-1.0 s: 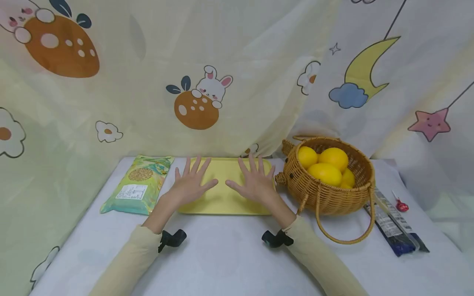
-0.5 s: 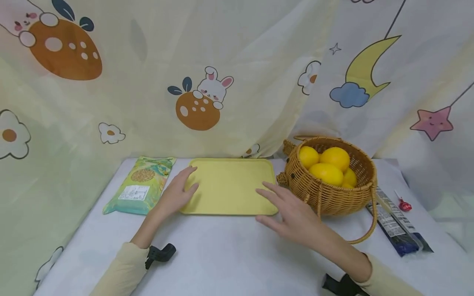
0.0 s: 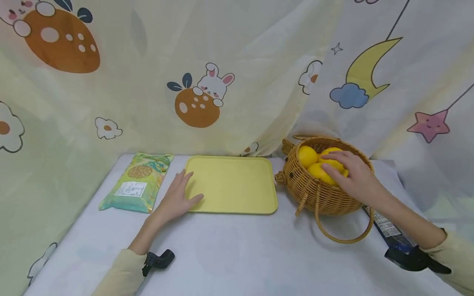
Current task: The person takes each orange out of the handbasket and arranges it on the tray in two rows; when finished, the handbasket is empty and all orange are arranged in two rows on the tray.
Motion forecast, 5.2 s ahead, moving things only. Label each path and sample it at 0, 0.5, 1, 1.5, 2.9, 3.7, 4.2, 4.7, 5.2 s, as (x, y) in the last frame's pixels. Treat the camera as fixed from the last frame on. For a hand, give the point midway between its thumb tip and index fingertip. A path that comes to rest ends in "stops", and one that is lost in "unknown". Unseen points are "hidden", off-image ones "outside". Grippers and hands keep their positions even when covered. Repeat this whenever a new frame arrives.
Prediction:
yellow orange: (333, 156) (333, 156) (333, 160) (331, 160) (330, 160) (331, 160) (332, 159) (338, 149) (313, 129)
right hand: (325, 163) (332, 154) (328, 156) (324, 155) (324, 157) (325, 156) (325, 156) (331, 143) (310, 121)

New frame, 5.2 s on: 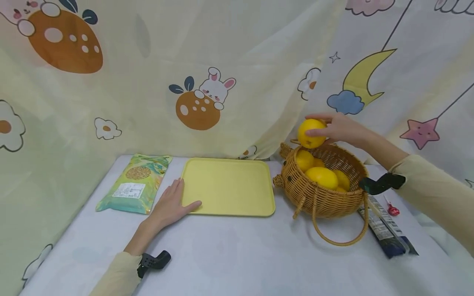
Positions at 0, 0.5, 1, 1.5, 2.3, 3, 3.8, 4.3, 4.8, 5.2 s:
yellow orange: (312, 133) (260, 139) (215, 147) (200, 154) (197, 157) (193, 160) (211, 163) stops
right hand: (308, 125) (253, 134) (208, 144) (197, 148) (195, 152) (192, 154) (204, 174) (285, 194) (300, 177) (314, 165)

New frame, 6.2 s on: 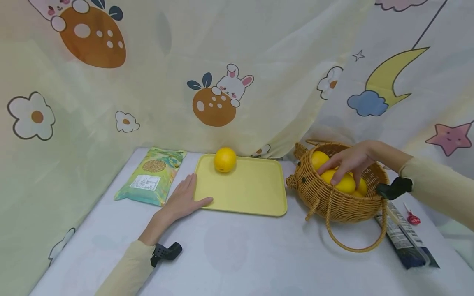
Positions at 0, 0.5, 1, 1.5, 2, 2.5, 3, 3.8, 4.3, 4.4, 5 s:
yellow orange: (338, 181) (339, 181) (346, 181) (349, 171) (327, 146) (292, 136) (263, 154) (248, 158) (238, 159) (237, 159) (233, 158)
right hand: (328, 180) (328, 180) (332, 180) (340, 163) (325, 140) (290, 131) (258, 145) (244, 151) (234, 151) (234, 151) (230, 148)

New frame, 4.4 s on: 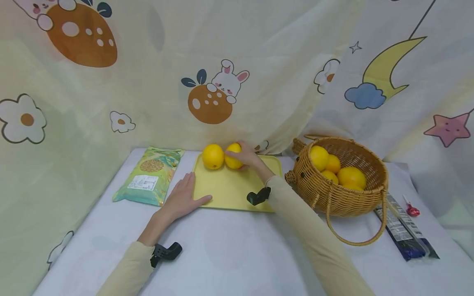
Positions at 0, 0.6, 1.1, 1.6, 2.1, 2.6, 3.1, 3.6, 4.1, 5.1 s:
right hand: (232, 148) (228, 146) (226, 146) (225, 146) (228, 145) (229, 176) (327, 189) (338, 192) (331, 157) (320, 155)

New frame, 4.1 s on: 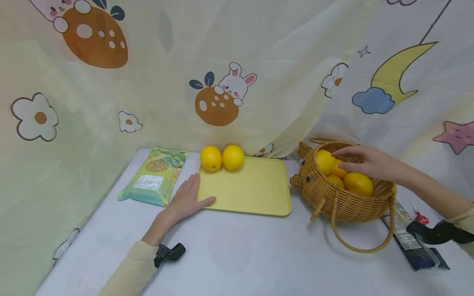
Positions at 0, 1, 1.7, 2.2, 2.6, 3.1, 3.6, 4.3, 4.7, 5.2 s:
yellow orange: (325, 162) (325, 162) (326, 162) (326, 162) (325, 162) (325, 162) (327, 162) (341, 150) (333, 138) (304, 130)
right hand: (339, 161) (326, 158) (320, 157) (319, 158) (320, 158) (320, 158) (324, 158) (343, 145) (336, 129) (307, 120)

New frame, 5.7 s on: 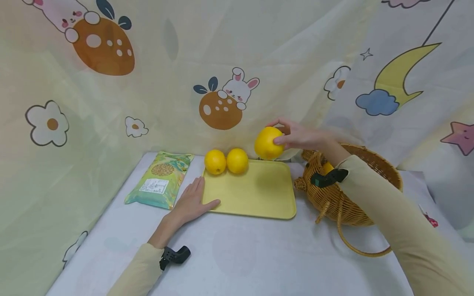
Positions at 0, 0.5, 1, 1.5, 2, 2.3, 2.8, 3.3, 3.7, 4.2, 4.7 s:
yellow orange: (270, 143) (256, 144) (262, 158) (259, 162) stops
right hand: (271, 134) (254, 137) (258, 152) (257, 155) (257, 153) (266, 157) (308, 192) (333, 175) (337, 159) (329, 160) (328, 157)

